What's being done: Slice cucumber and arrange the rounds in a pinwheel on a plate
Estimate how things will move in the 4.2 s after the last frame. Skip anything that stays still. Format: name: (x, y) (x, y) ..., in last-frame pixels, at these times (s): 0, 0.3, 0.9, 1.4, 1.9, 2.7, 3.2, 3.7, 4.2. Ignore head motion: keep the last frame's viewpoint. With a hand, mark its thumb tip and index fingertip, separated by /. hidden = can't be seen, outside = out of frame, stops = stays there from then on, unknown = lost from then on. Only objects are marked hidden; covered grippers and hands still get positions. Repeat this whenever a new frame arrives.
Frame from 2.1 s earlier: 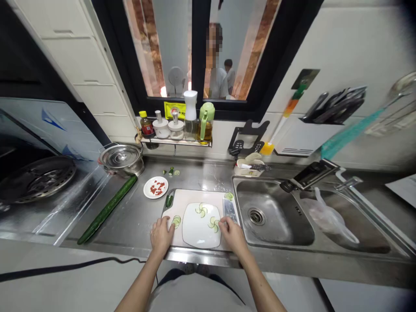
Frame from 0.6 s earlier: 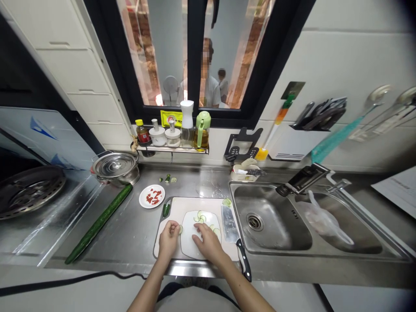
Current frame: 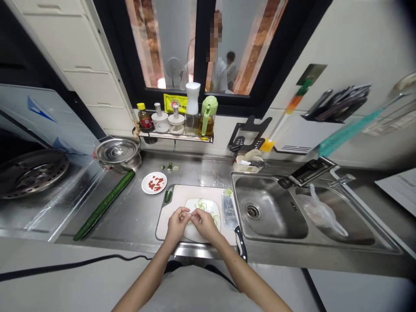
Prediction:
thin cucumber slice: (190, 215) (194, 213) (198, 215) (197, 211) (198, 215) (199, 226) (199, 229) (199, 235) (199, 237)
left hand: (191, 214)/(189, 212) (194, 214)/(192, 212) (194, 211)/(192, 211) (197, 210)/(196, 208) (199, 214)/(196, 207) (195, 226)/(200, 221) (196, 226)/(199, 223) (191, 235)/(201, 231) (191, 238)/(201, 233)
right hand: (192, 217)/(192, 219) (197, 215)/(196, 216) (200, 213)/(200, 215) (200, 214)/(199, 215) (201, 218)/(201, 220) (202, 230)/(202, 235) (202, 236)/(202, 237) (202, 242)/(201, 239) (202, 243)/(200, 242)

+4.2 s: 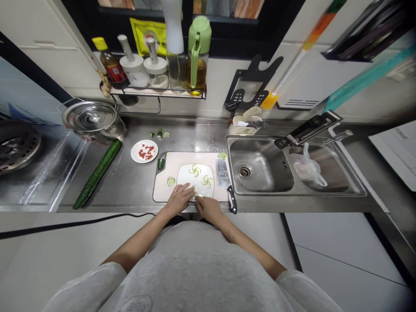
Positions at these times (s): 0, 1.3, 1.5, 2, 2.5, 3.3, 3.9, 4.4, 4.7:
thin cucumber slice: (171, 181) (171, 181) (171, 181) (171, 181) (171, 181) (170, 182) (172, 181) (182, 179) (185, 181)
left hand: (188, 198)/(197, 193) (189, 199)/(197, 193) (189, 198)/(197, 193) (171, 188)/(175, 180) (169, 186)/(167, 183) (166, 183)/(168, 181) (171, 178)/(172, 176) (180, 178)/(180, 174) (181, 176)/(184, 176)
right hand: (197, 202)/(197, 201) (198, 198)/(196, 195) (198, 198)/(197, 195) (209, 191)/(206, 187) (211, 190)/(208, 186) (208, 190)/(205, 187) (199, 184)/(197, 181) (185, 177)/(185, 178) (188, 178)/(187, 179)

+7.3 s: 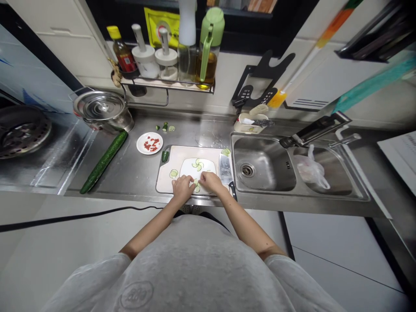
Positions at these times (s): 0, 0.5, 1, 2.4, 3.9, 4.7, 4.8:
thin cucumber slice: (174, 174) (174, 174) (174, 174) (174, 173) (190, 170) (186, 169) (185, 169)
left hand: (194, 183)/(193, 182) (195, 184)/(192, 183) (195, 184)/(192, 183) (173, 175)/(172, 174) (189, 165)/(189, 165) (187, 170)/(185, 164) (186, 171)/(184, 165)
right hand: (200, 181)/(202, 180) (200, 182)/(201, 182) (204, 184)/(205, 183) (225, 172)/(223, 173) (194, 169)/(192, 171) (190, 172)/(189, 174) (189, 173)/(189, 175)

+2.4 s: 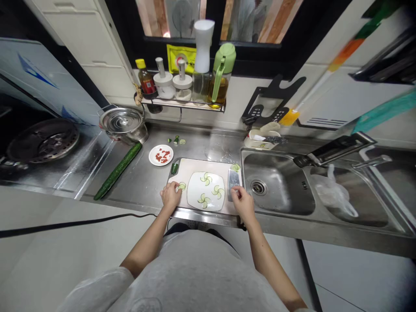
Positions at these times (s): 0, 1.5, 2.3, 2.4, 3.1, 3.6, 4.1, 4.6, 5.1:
thin cucumber slice: (181, 186) (198, 185) (194, 183) stops
left hand: (180, 188)/(179, 186) (197, 181)/(196, 179) (194, 185)/(192, 178) (193, 185)/(192, 179) stops
right hand: (233, 190)/(231, 190) (201, 185)/(200, 186) (197, 186)/(197, 188) (196, 187)/(196, 189) (195, 184)/(195, 187) (199, 187)/(199, 189) stops

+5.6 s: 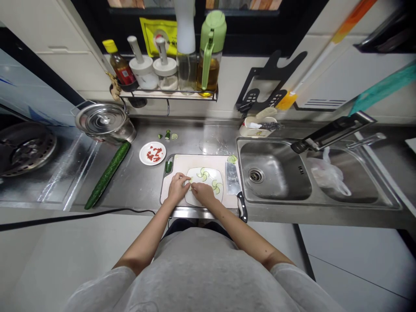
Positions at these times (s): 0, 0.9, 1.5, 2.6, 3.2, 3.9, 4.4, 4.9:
thin cucumber slice: hidden (179, 183) (180, 182) (193, 176) (192, 177) (192, 180) stops
left hand: (188, 183)/(191, 179) (172, 185)/(170, 182) (180, 181)/(180, 180) (192, 173)/(191, 166) (190, 174)/(186, 165) (190, 179)/(187, 171) (189, 185)/(190, 178) (188, 184)/(190, 179)
right hand: (194, 188)/(193, 188) (227, 182)/(226, 181) (223, 183)/(221, 184) (196, 174)/(196, 175) (196, 178)/(197, 179) (193, 182)/(197, 182) (195, 181)/(194, 183) (194, 180)/(193, 183)

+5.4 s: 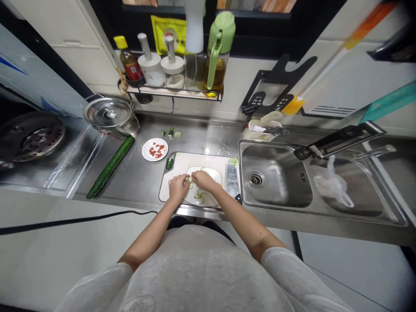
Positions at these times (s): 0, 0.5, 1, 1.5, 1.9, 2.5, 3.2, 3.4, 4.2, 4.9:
small red garnish piece: hidden hidden hidden hidden hidden hidden hidden hidden (157, 144) (201, 152)
left hand: (188, 181)/(190, 177) (187, 181)/(189, 178) (186, 180)/(185, 176) (189, 181)/(187, 179) (172, 176)/(171, 173) (159, 165)/(158, 163) (151, 142)/(155, 139) (154, 143)/(157, 141) (158, 138)/(160, 142) (200, 153)/(199, 155)
right hand: (194, 178)/(194, 180) (193, 179)/(193, 179) (198, 176)/(198, 176) (197, 180)/(198, 180) (236, 170)/(234, 170) (236, 180)/(235, 179) (228, 178)/(228, 179) (231, 179)/(230, 180) (221, 174)/(220, 175) (204, 155)/(202, 154)

